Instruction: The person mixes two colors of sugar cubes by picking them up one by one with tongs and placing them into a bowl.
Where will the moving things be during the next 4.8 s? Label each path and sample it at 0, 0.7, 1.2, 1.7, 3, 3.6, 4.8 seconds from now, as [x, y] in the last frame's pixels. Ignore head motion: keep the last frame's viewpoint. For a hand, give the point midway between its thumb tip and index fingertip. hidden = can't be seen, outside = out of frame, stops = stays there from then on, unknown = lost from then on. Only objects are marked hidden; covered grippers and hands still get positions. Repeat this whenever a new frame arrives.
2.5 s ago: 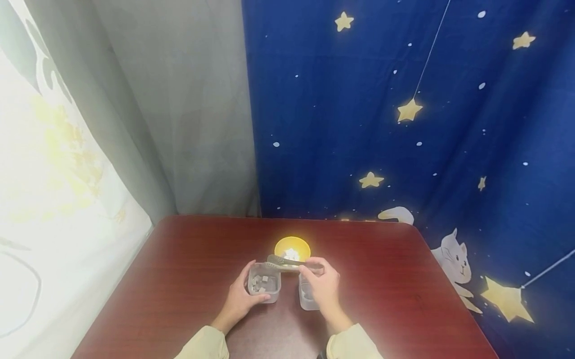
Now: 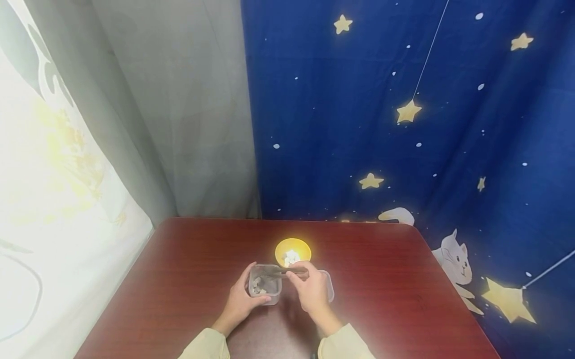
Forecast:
metal tongs: [283, 271] [290, 262] [300, 251] [308, 244] [305, 253] [293, 262] [281, 272]
brown sugar cube: hidden [266, 260] [273, 248] [282, 241] hidden hidden hidden
right hand: [284, 271] [294, 262] [307, 253] [315, 247] [313, 254] [295, 263] [278, 272]

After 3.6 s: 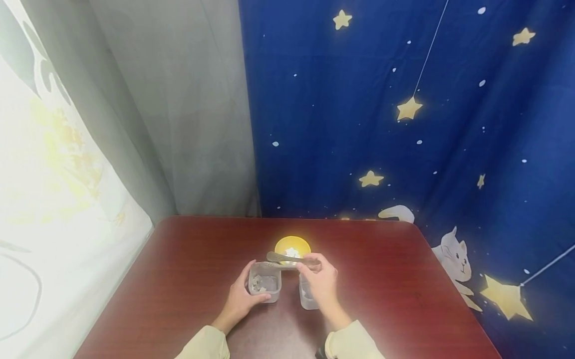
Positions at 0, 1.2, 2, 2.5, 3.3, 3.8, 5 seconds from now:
metal tongs: [293, 260] [280, 271] [279, 273] [281, 270] [288, 261] [296, 249] [315, 237]
brown sugar cube: hidden hidden hidden hidden [261, 259] [268, 245] [289, 230]
right hand: [295, 262] [278, 271] [277, 272] [282, 269] [291, 261] [301, 250] [323, 240]

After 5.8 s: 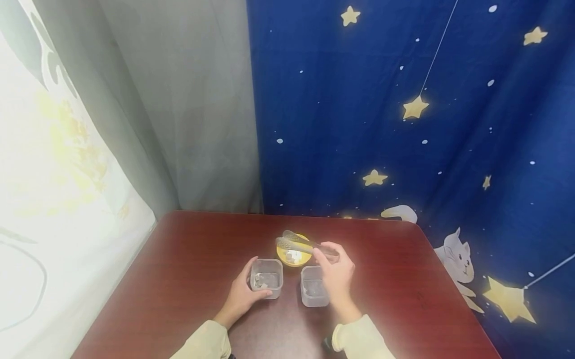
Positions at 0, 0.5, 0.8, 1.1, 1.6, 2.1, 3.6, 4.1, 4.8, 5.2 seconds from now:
metal tongs: [305, 245] [296, 256] [288, 265] [284, 268] [281, 270] [280, 270] [290, 262] [296, 256] [308, 245] [317, 239]
brown sugar cube: hidden hidden hidden hidden hidden hidden hidden [268, 256] [280, 240] [289, 233]
right hand: [313, 248] [299, 258] [292, 264] [289, 266] [282, 267] [278, 267] [293, 259] [302, 253] [317, 244] [326, 239]

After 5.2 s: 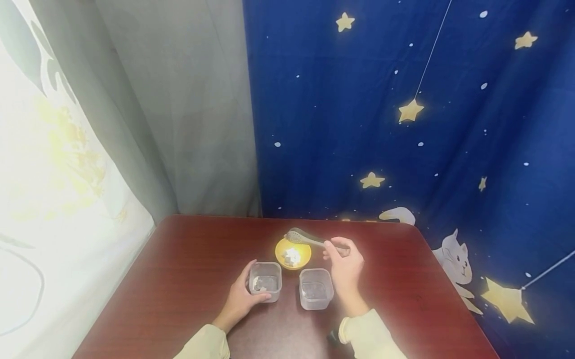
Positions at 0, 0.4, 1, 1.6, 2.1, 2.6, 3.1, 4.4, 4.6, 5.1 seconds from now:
metal tongs: [314, 241] [319, 236] [316, 241] [299, 258] [287, 269] [282, 275] [280, 277] [293, 264] [297, 260] [308, 248]
brown sugar cube: hidden hidden hidden hidden hidden hidden hidden hidden [270, 259] [280, 245]
right hand: [324, 242] [329, 236] [325, 242] [304, 258] [289, 267] [282, 271] [280, 271] [297, 262] [302, 259] [314, 248]

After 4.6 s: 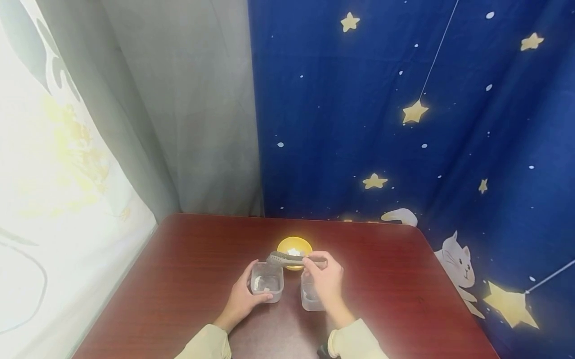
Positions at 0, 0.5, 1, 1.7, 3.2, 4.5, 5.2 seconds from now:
metal tongs: [296, 260] [307, 249] [317, 237] [325, 231] [289, 267] [281, 275] [281, 275]
brown sugar cube: [270, 258] [279, 245] [289, 232] hidden hidden hidden hidden
right hand: [301, 259] [314, 248] [325, 239] [333, 233] [293, 263] [282, 270] [281, 271]

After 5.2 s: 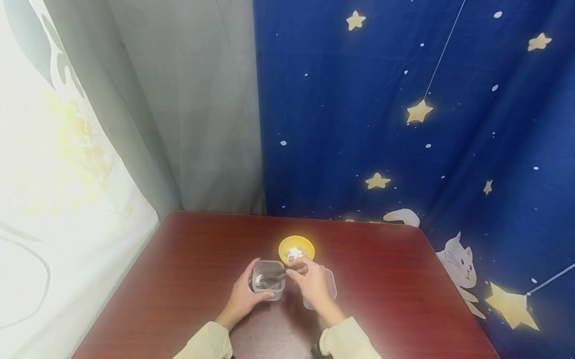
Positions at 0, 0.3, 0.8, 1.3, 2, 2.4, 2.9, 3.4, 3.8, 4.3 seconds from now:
metal tongs: [283, 273] [282, 272] [292, 265] [298, 254] [313, 238] [321, 230] [326, 230] [316, 237] [301, 253] [287, 272]
brown sugar cube: hidden hidden hidden [271, 255] [283, 234] [293, 225] hidden hidden hidden hidden
right hand: [283, 270] [283, 270] [293, 261] [303, 252] [320, 238] [329, 232] [333, 232] [324, 240] [308, 253] [289, 267]

